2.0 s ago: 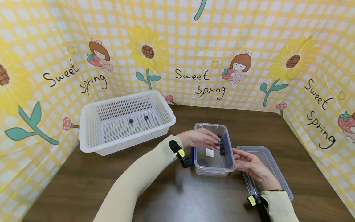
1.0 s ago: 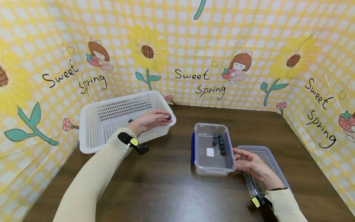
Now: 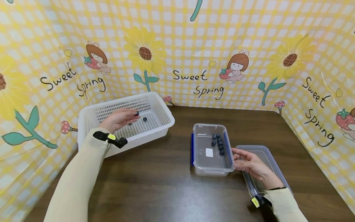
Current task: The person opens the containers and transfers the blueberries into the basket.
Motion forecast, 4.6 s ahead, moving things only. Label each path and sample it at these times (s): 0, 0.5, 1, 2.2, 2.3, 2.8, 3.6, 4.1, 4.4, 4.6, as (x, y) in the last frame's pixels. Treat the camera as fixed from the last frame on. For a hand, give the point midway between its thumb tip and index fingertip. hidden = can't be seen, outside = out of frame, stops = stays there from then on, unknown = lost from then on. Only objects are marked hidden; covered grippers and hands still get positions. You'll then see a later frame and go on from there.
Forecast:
blueberry: (137, 114) (148, 129) stops
left hand: (131, 112) (128, 114) (137, 110) (198, 127) (202, 130) (210, 144) (217, 152) stops

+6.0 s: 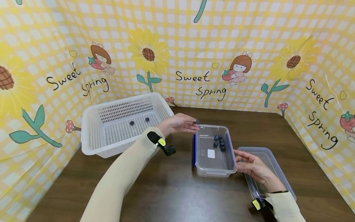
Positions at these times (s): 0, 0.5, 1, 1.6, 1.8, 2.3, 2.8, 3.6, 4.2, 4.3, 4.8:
blueberry: (197, 121) (175, 111) (148, 105) (135, 112) (136, 112) (158, 126) hidden hidden hidden hidden hidden
left hand: (191, 121) (169, 110) (143, 106) (131, 110) (131, 111) (135, 110) (160, 108) (198, 124) (209, 136) (209, 136) (218, 144)

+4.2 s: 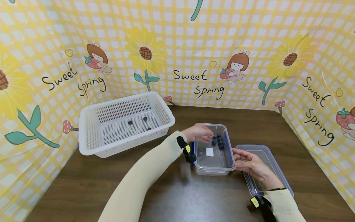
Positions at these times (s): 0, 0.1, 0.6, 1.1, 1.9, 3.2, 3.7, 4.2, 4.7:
blueberry: (221, 147) (221, 147) (221, 147) (223, 148) (223, 152) (218, 133) (194, 115) (164, 104) (139, 108)
left hand: (207, 134) (208, 135) (217, 142) (218, 145) (218, 151) (213, 132) (189, 114) (158, 103) (135, 106)

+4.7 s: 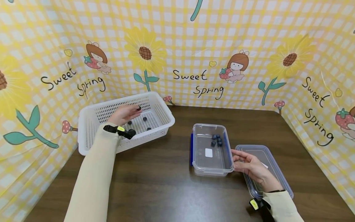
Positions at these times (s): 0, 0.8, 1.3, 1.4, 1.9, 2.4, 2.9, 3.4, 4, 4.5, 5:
blueberry: (139, 109) (149, 120) stops
left hand: (135, 106) (126, 110) (145, 103) (151, 102) (179, 108) (199, 123) (207, 133) (209, 140) (209, 142) stops

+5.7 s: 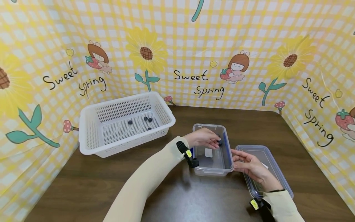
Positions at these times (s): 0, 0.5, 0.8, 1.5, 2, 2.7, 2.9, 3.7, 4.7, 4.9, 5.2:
blueberry: (219, 142) (207, 134) (194, 128) (158, 113) (140, 113) (142, 119) stops
left hand: (213, 140) (201, 132) (189, 127) (153, 114) (136, 113) (137, 112) (145, 109) (196, 123) (215, 142) (216, 144) (219, 146)

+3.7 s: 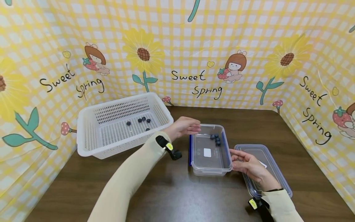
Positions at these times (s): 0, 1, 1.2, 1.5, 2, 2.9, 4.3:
blueberry: (218, 144) (219, 144) (219, 146) (221, 147) (222, 146) (202, 126) (118, 112)
left hand: (194, 123) (213, 142) (214, 143) (217, 146) (218, 143) (196, 124) (115, 109)

